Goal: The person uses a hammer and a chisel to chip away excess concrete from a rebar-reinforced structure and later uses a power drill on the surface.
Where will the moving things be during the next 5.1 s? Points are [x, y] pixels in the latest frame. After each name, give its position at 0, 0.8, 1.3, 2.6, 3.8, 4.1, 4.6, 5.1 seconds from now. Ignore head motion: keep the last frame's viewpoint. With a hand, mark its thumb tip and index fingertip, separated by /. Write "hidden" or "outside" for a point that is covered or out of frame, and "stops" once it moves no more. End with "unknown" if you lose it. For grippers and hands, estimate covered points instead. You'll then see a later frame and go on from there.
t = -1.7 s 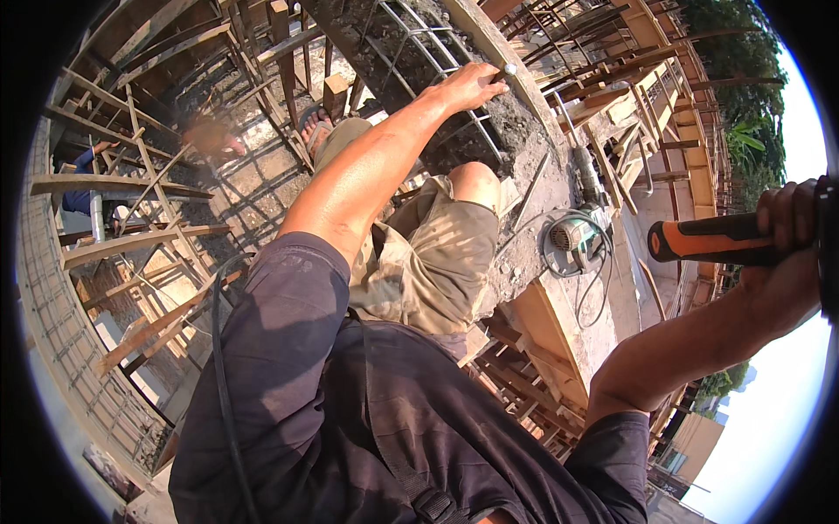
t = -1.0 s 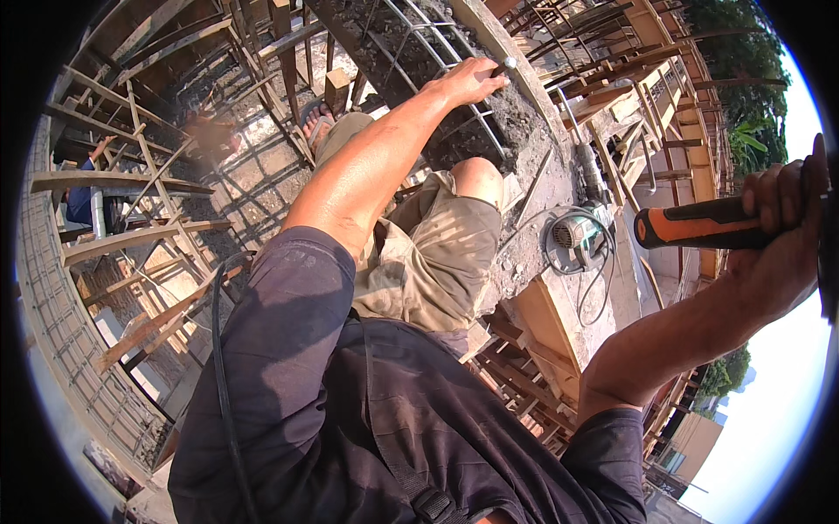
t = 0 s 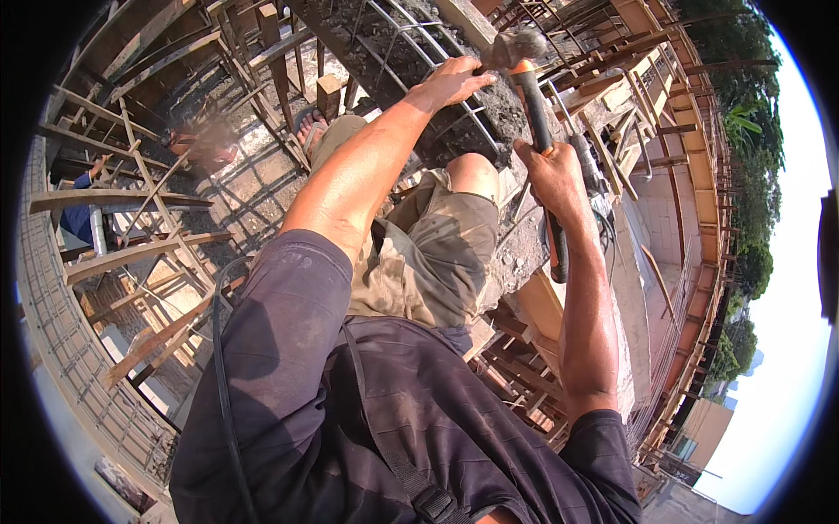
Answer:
hammer with black and orange handle: [540, 131] [517, 325] [489, 327] [473, 326] [600, 238] [545, 125] [704, 126] [777, 130]
steel chisel: [464, 81] [431, 150] [468, 52] [483, 71] [476, 73] [483, 75] [482, 70] [478, 70]
left hand: [489, 80]/[475, 80] [449, 161]/[433, 167] [495, 24]/[487, 49] [504, 58]/[489, 67] [504, 74]/[495, 72] [513, 77]/[503, 80] [510, 71]/[491, 76] [510, 70]/[489, 77]
right hand: [535, 136]/[544, 164] [502, 318]/[508, 334] [476, 320]/[476, 336] [467, 321]/[465, 332] [575, 236]/[570, 246] [525, 124]/[533, 150] [672, 74]/[652, 109] unknown

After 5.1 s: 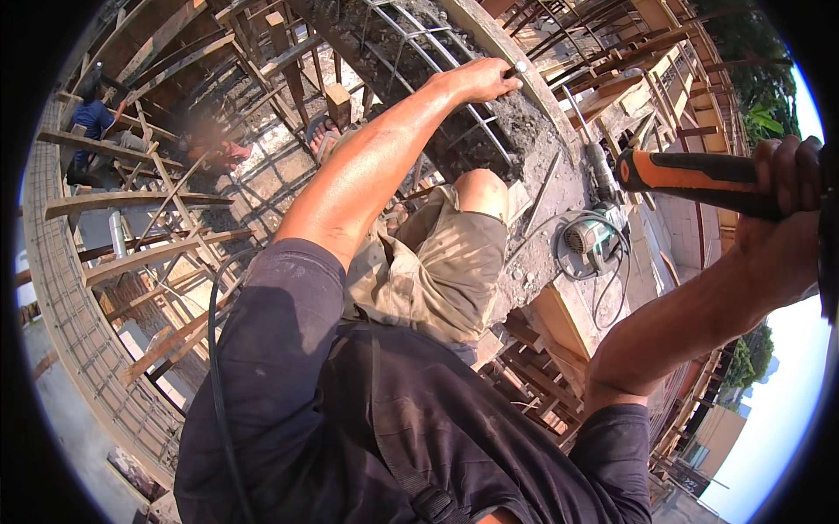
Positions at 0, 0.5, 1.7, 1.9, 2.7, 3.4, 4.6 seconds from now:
hammer with black and orange handle: [802, 190] [717, 137] [717, 154] [682, 144] [581, 129] [553, 160] [809, 161]
steel chisel: [492, 84] [484, 84] [477, 84] [488, 86] [469, 82] [488, 86] [483, 89]
left hand: [524, 84]/[504, 91] [517, 84]/[498, 88] [504, 91]/[498, 85] [506, 93]/[502, 85] [492, 90]/[491, 82] stops

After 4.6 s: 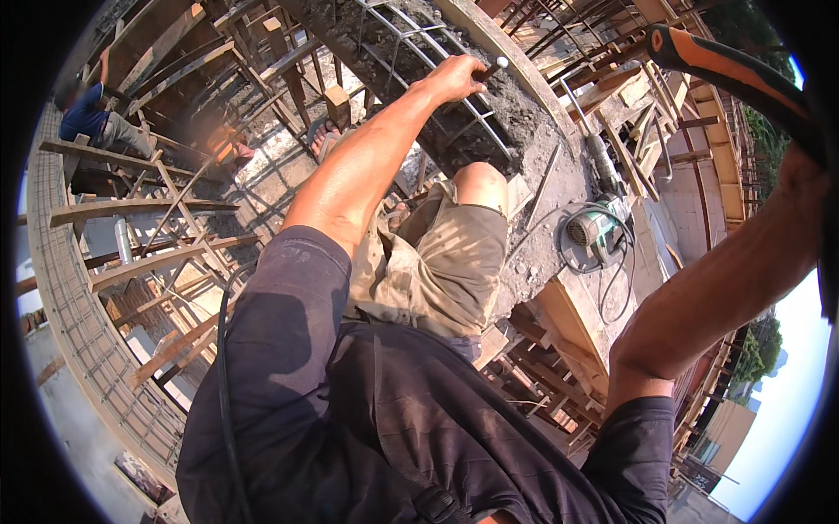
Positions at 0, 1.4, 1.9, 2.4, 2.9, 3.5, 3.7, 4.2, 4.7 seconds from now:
hammer with black and orange handle: hidden [791, 122] [773, 135] [564, 144] [559, 128] [758, 116] [537, 157] [792, 110] [719, 123]
left hand: [484, 89]/[482, 72] [410, 89]/[411, 70] [380, 126]/[381, 114] [384, 124]/[384, 116] [385, 128]/[385, 121] stops

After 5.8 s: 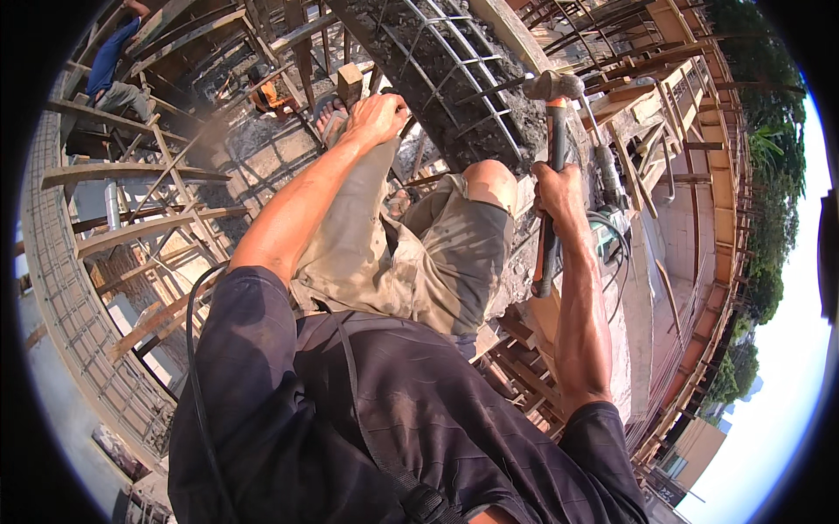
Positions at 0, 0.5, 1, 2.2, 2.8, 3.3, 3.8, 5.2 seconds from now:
hammer with black and orange handle: [556, 164] [808, 185] [687, 164] [547, 170] [711, 162] [776, 203] [570, 176] [517, 323]
steel chisel: [493, 90] [493, 90] [493, 90] [493, 90] [493, 90] [493, 90] [493, 90] [510, 83]
left hand: [402, 115]/[399, 110] [403, 116]/[401, 110] [400, 117]/[396, 111] [398, 115]/[394, 110] [400, 115]/[397, 112] [394, 113]/[391, 110] [398, 116]/[394, 114] [546, 83]/[527, 85]

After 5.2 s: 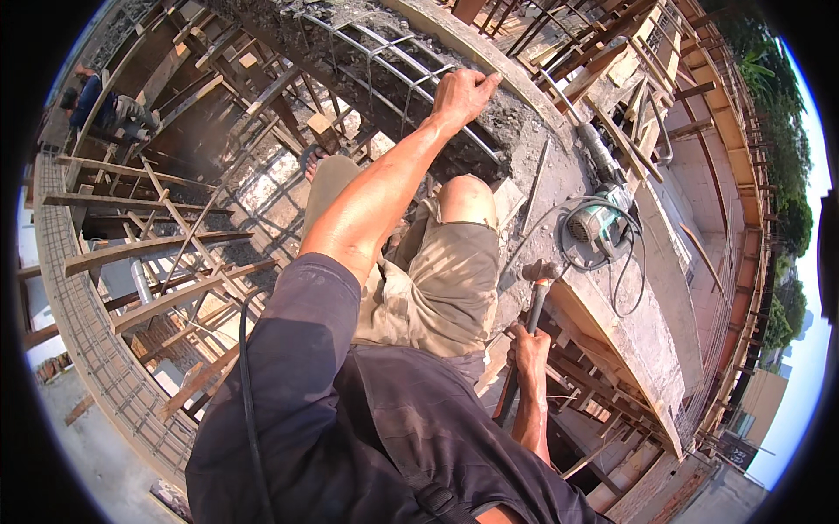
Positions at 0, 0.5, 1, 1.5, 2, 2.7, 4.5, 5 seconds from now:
hammer with black and orange handle: [530, 330] [546, 298] [524, 124] [532, 109] [575, 229] [511, 355] [497, 360] [498, 351]
steel chisel: [461, 92] [448, 108] [448, 108] [448, 108] [448, 108] [458, 113] [441, 95] [399, 80]
left hand: [498, 80]/[482, 88] [423, 57]/[414, 56] [378, 134]/[374, 124] [381, 133]/[377, 126] [449, 132]/[435, 94] [483, 84]/[466, 111] [471, 79]/[449, 104] [401, 26]/[400, 69]
right hand: [514, 324]/[518, 335] [529, 296]/[537, 316] [527, 132]/[546, 144] [527, 125]/[550, 140] [553, 239]/[566, 255] [498, 358]/[501, 370] [489, 356]/[487, 370] [489, 347]/[487, 357]

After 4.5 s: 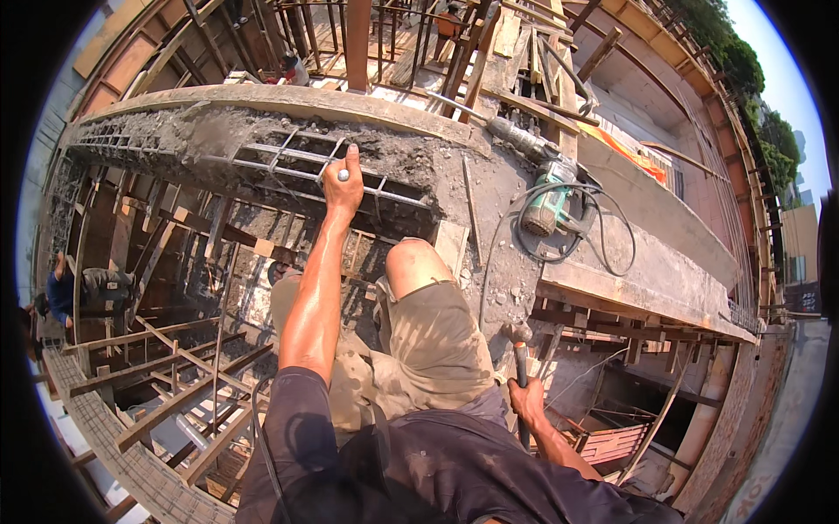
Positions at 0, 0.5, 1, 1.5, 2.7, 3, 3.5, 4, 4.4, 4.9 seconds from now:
hammer with black and orange handle: [522, 377] [519, 370] [509, 370] [509, 369] [508, 366] [508, 363] [520, 355] [519, 358] [521, 359] [534, 345]
steel chisel: [343, 181] [289, 207] [306, 200] [287, 210] [295, 216] [316, 235] [364, 253] [356, 243] [359, 240] [366, 248]
left hand: [359, 153]/[355, 184] [260, 164]/[284, 197] [290, 158]/[305, 190] [257, 170]/[286, 193] [278, 182]/[302, 205] [304, 211]/[320, 238] [400, 256]/[387, 254] [405, 262]/[383, 248] [360, 242]/[372, 238] [380, 250]/[386, 252]
right hand: [513, 378]/[517, 390] [508, 371]/[512, 379] [500, 371]/[507, 374] [499, 370]/[505, 368] [499, 368]/[503, 367] [498, 368]/[504, 363] [509, 362]/[519, 357] [508, 362]/[518, 356] [507, 362]/[519, 357] [520, 346]/[526, 348]

